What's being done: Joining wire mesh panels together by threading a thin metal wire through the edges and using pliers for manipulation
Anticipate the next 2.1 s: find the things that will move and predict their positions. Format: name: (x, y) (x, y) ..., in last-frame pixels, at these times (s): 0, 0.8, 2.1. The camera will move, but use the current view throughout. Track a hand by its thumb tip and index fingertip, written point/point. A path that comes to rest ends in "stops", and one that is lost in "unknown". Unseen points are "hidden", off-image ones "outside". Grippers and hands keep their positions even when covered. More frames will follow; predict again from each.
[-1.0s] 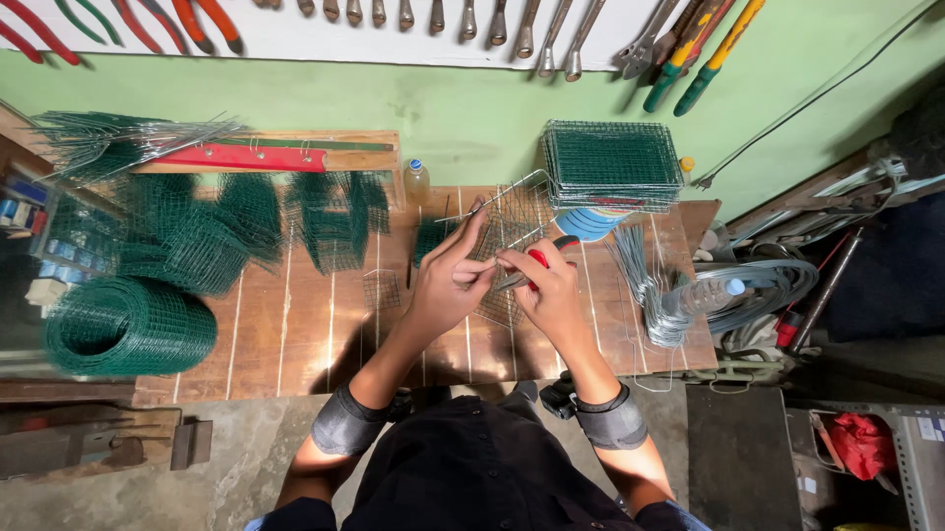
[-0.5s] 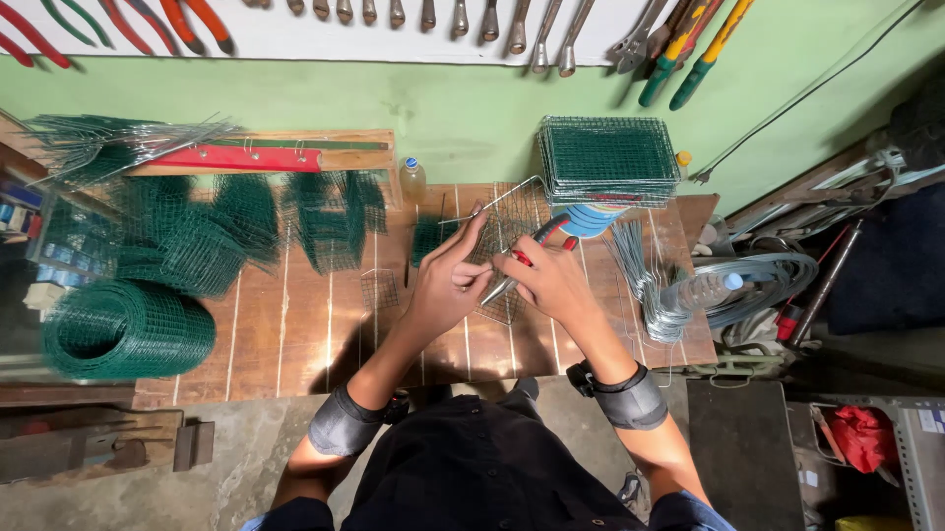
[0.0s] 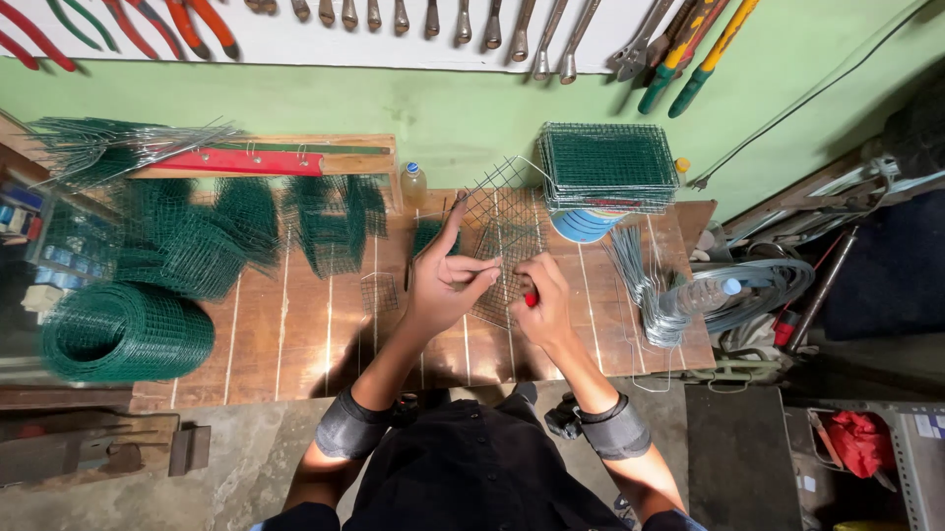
wire mesh panel: (495, 209) (523, 231) (484, 212)
red-handled pliers: (527, 291) (538, 261) (512, 272)
left hand: (493, 270)/(458, 201) (495, 291)/(485, 209) (484, 258)/(459, 196)
right hand: (494, 306)/(519, 276) (513, 282)/(524, 269) (503, 274)/(505, 267)

